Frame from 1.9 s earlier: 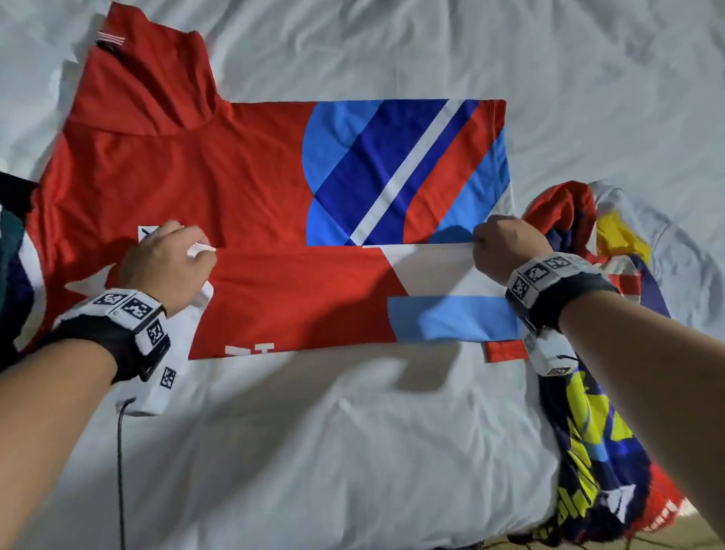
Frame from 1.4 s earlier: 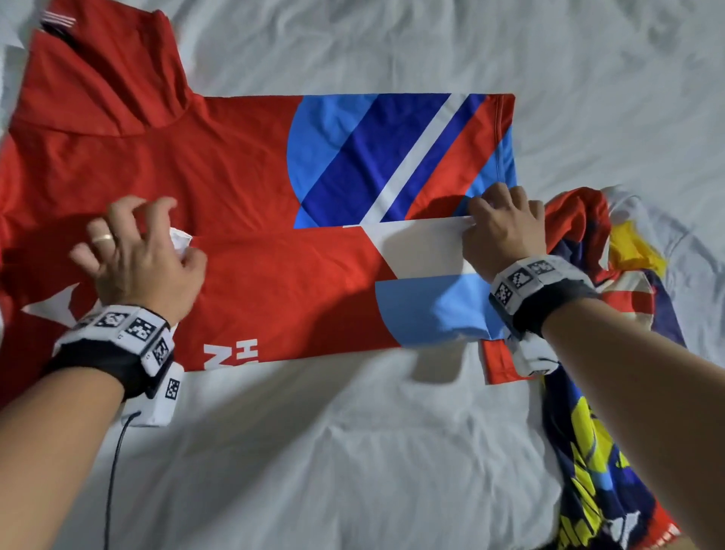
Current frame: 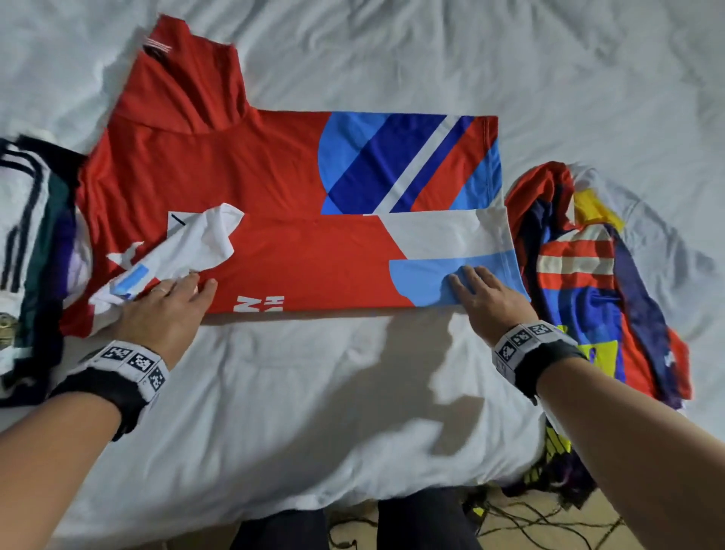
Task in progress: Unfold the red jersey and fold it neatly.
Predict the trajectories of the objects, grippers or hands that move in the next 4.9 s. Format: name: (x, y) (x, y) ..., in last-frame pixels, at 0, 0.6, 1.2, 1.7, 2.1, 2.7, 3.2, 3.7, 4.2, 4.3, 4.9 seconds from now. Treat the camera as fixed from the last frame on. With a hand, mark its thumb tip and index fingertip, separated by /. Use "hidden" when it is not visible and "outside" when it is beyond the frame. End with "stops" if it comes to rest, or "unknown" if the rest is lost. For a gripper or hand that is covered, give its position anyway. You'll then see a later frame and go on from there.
red Harapan jersey: (294, 210) (305, 320) (287, 323) (251, 292) (245, 356) (219, 358) (217, 373) (250, 362) (247, 362) (242, 368) (274, 334)
left hand: (171, 319)/(201, 290) (210, 469)/(221, 420) (104, 359)/(112, 359) (96, 466)/(88, 449) (103, 458)/(96, 460) (44, 470)/(53, 472) (101, 460)/(73, 431) (107, 475)/(70, 435) (121, 464)/(91, 418) (119, 462)/(88, 417) (89, 472)/(96, 430)
right hand: (478, 305)/(460, 285) (472, 423)/(478, 399) (283, 395)/(279, 390) (159, 326)/(164, 289) (206, 267)/(216, 254) (127, 272)/(130, 270) (125, 323)/(112, 305) (163, 333)/(151, 292) (147, 269)/(139, 267) (130, 272)/(128, 269) (260, 433)/(263, 429)

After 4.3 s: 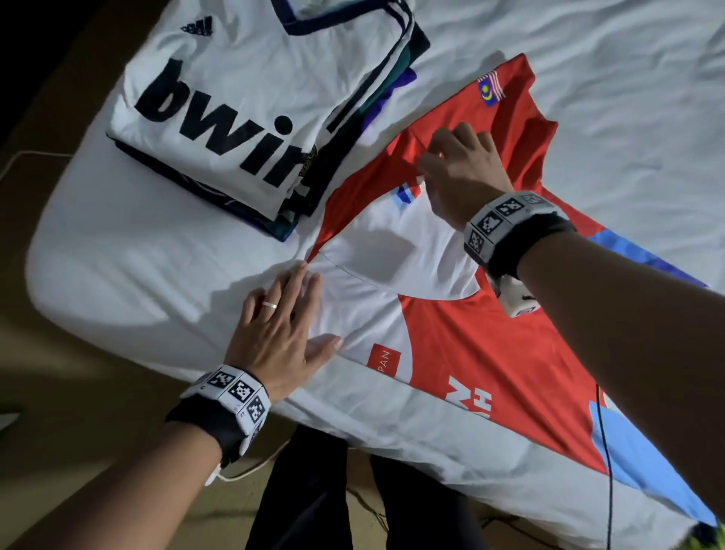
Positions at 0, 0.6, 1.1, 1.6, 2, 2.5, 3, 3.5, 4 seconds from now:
red Harapan jersey: (498, 323) (536, 310) (534, 317) (537, 312) (540, 310) (542, 310) (551, 313) (585, 334) (524, 348)
left hand: (336, 338)/(311, 279) (320, 332)/(332, 297) (305, 332)/(311, 317) (385, 359)/(386, 293) (410, 330)/(394, 289) (531, 233)/(516, 217) (534, 210)/(559, 191) (560, 208)/(545, 194) (492, 325)/(465, 329)
right hand: (439, 176)/(434, 172) (466, 388)/(467, 385) (466, 405)/(464, 402) (447, 367)/(475, 321) (533, 371)/(539, 346) (659, 336)/(651, 330) (723, 311)/(704, 286) outside (695, 462)/(693, 460)

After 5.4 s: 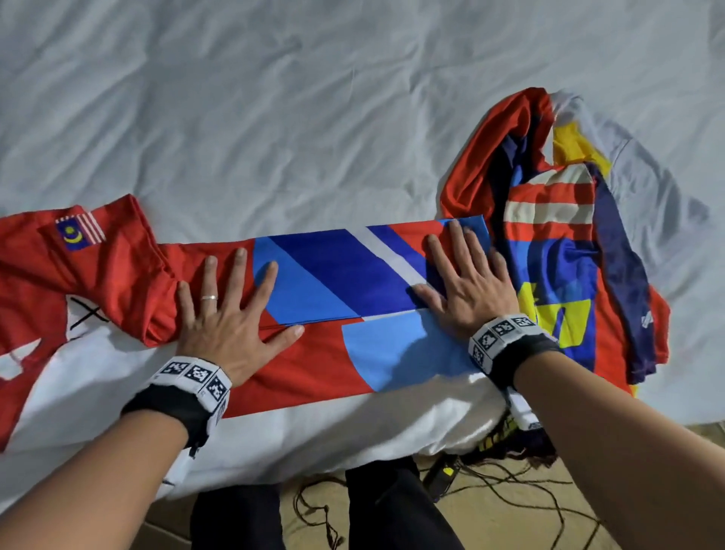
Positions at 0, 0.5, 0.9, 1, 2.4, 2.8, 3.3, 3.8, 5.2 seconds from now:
red Harapan jersey: (261, 318) (211, 334) (146, 330) (125, 335) (153, 358) (146, 357) (145, 344) (154, 338) (197, 335)
left hand: (301, 326)/(269, 262) (129, 369)/(117, 321) (10, 433)/(8, 378) (10, 433)/(8, 380) outside outside outside outside (16, 375)/outside
right hand: (417, 282)/(435, 236) (248, 261)/(271, 255) (110, 239)/(147, 217) (97, 236)/(123, 217) (67, 448)/(94, 432) outside outside (136, 262)/(136, 248) outside/(19, 435)

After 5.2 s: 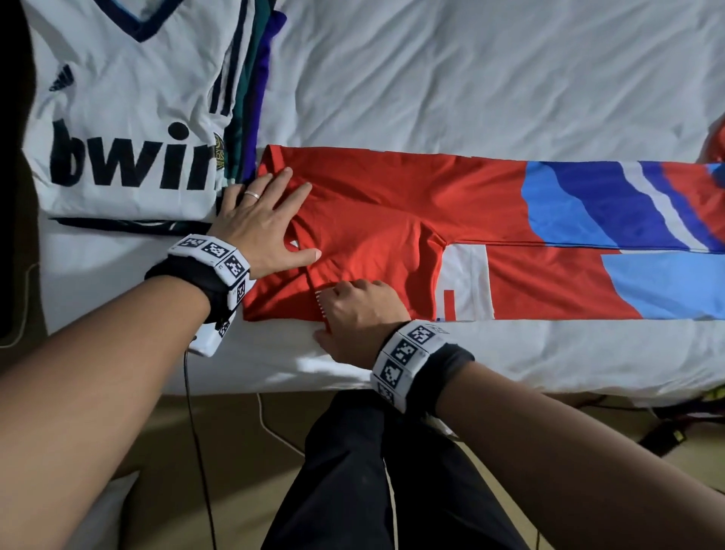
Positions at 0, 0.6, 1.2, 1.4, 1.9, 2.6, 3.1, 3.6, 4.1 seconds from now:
red Harapan jersey: (487, 238) (492, 246) (490, 239) (490, 233) (505, 236) (495, 240) (534, 236) (549, 236) (403, 242)
left hand: (319, 253)/(306, 181) (328, 189)/(311, 188) (293, 157)/(297, 161) (288, 153)/(293, 148) (388, 213)/(358, 155) (689, 316)/(671, 278) outside outside (395, 294)/(391, 294)
right hand: (316, 326)/(328, 302) (461, 201)/(461, 213) (476, 157)/(470, 154) (476, 150)/(477, 145) (430, 234)/(440, 176) outside/(719, 171) outside outside (401, 130)/(409, 139)

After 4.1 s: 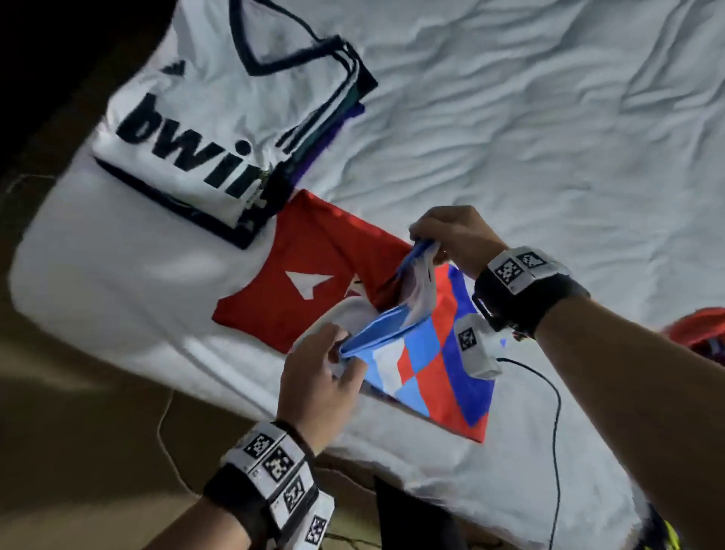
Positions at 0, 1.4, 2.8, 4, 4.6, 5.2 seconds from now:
red Harapan jersey: (379, 318) (384, 295) (595, 203) (388, 338) (362, 288) outside
left hand: (354, 357)/(350, 356) (336, 338)/(344, 274) (399, 194)/(412, 196) (332, 346)/(314, 348) (268, 244)/(267, 227) outside
right hand: (414, 232)/(417, 242) (402, 356)/(423, 311) (601, 337)/(608, 334) (407, 280)/(417, 263) (417, 235)/(423, 192) (196, 17)/(259, 1)

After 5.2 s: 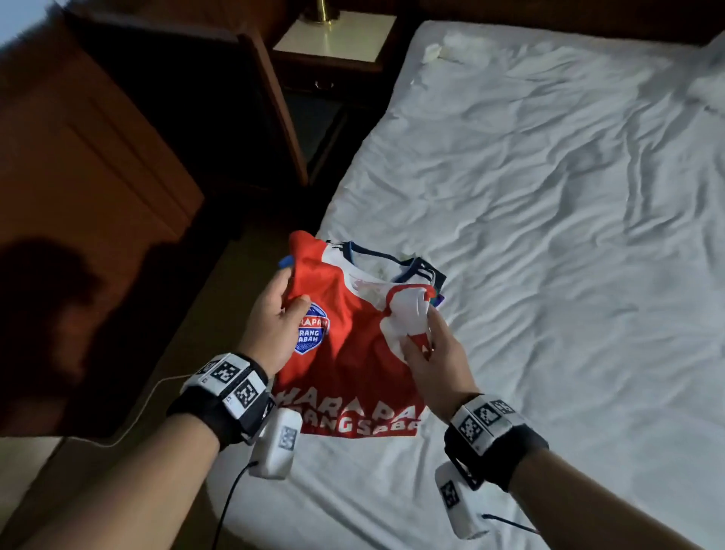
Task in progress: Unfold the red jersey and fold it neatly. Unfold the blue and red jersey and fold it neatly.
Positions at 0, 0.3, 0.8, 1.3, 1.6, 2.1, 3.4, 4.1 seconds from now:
red Harapan jersey: (353, 340) (345, 292) (353, 297) (352, 301) (342, 298) (336, 315) (492, 351) hidden
left hand: (307, 295)/(313, 274) (317, 253)/(318, 236) (313, 332)/(300, 339) (302, 375)/(321, 348) (298, 349)/(295, 349) (308, 382)/(311, 355) outside outside
right hand: (402, 337)/(415, 305) (395, 299)/(416, 275) (400, 368)/(408, 366) (377, 400)/(380, 375) (376, 380)/(375, 379) (353, 389)/(363, 378) outside outside

